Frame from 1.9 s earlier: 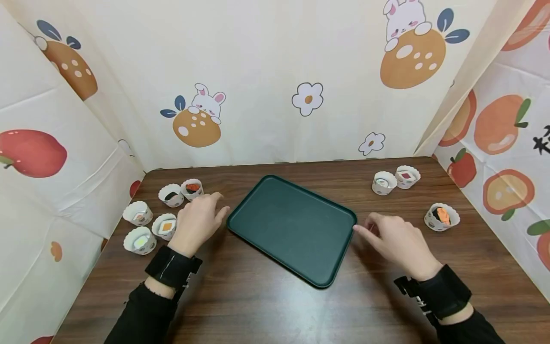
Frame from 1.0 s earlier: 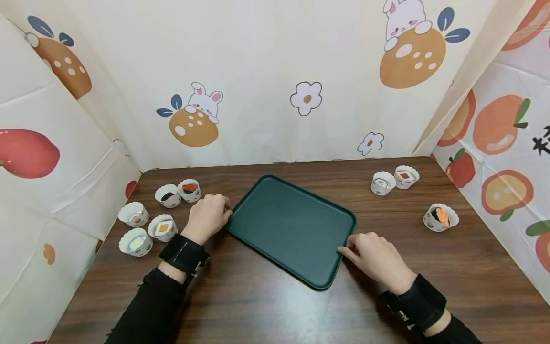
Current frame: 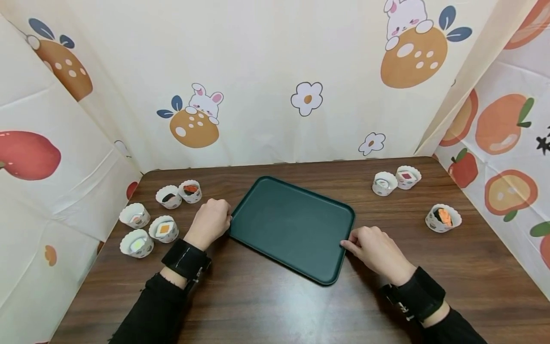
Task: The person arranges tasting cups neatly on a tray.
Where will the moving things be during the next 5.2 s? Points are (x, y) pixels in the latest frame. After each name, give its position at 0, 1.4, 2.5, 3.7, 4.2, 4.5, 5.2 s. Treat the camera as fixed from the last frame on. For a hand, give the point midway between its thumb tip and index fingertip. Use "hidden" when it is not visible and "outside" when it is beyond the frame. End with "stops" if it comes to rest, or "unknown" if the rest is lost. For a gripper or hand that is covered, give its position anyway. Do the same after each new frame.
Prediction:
dark green tray: (291, 228) (296, 216) stops
left hand: (226, 219) (234, 243) (235, 244) (205, 199) (195, 185) (195, 185) (194, 189)
right hand: (348, 251) (351, 211) (353, 212) (351, 208) stops

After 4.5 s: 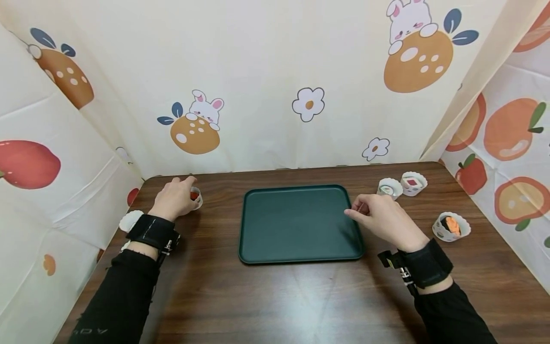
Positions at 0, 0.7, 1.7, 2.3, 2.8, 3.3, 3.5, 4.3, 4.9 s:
paper cup with red roe sushi: (194, 198) (195, 198) (197, 200) (202, 202) (204, 204) (207, 206) (209, 207) (224, 208) (242, 217)
left hand: (195, 191) (194, 196) (196, 197) (204, 198) (207, 200) (210, 203) (211, 204) (226, 204) (247, 215)
right hand: (351, 215) (351, 215) (351, 216) (351, 216) (352, 217) (351, 217) (350, 217) (345, 216) (337, 215)

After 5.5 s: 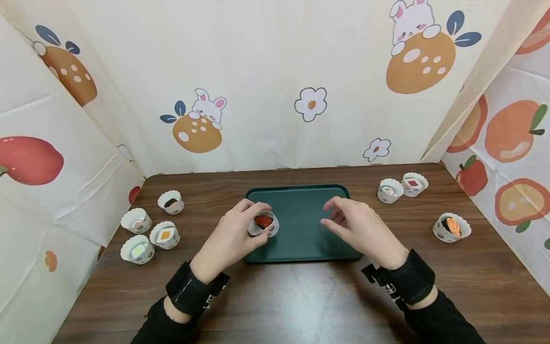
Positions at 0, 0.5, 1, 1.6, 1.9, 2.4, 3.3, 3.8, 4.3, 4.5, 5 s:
paper cup with red roe sushi: (265, 224) (273, 230) (278, 235) (283, 238) (285, 237) (288, 235) (294, 234) (297, 234) stops
left hand: (269, 223) (278, 230) (283, 234) (290, 238) (291, 237) (293, 238) (291, 236) (290, 236) (288, 240) stops
right hand: (325, 220) (315, 225) (306, 231) (296, 240) stops

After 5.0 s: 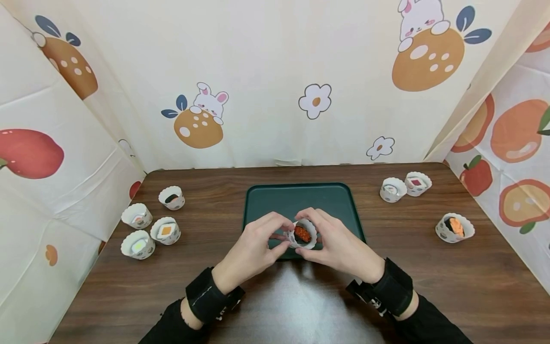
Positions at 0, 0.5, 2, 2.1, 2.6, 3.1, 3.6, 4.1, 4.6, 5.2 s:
paper cup with red roe sushi: (302, 234) (301, 233) (262, 197) (260, 197) (255, 194) stops
left hand: (293, 240) (290, 238) (237, 199) (236, 199) (236, 197) (238, 197) (240, 198) (244, 202) stops
right hand: (297, 236) (296, 235) (258, 197) (255, 196) (251, 192) (251, 190) (252, 189) (257, 189) (273, 187) (291, 200)

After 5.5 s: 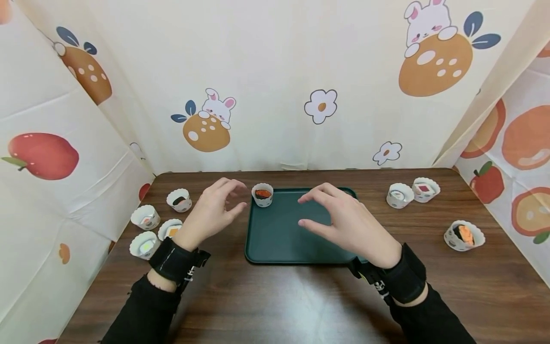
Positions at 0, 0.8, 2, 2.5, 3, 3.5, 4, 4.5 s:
paper cup with seaweed-wrapped salmon sushi: (179, 200) (179, 200) (179, 200) (182, 199) (183, 199) (183, 200) (187, 197) (194, 195)
left hand: (244, 198) (208, 188) (181, 193) (183, 193) (184, 196) (184, 196) (188, 193) (195, 191)
right hand: (301, 215) (309, 237) stops

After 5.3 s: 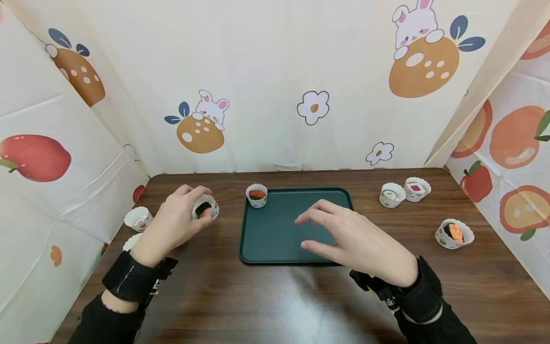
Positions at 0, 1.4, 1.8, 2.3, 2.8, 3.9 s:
paper cup with seaweed-wrapped salmon sushi: (205, 208) (258, 232) (265, 232) (276, 235) (279, 233) (280, 227)
left hand: (208, 204) (264, 229) (272, 229) (282, 232) (283, 233) (278, 229)
right hand: (300, 238) (297, 232) (293, 233) (290, 236) (290, 233) (285, 231)

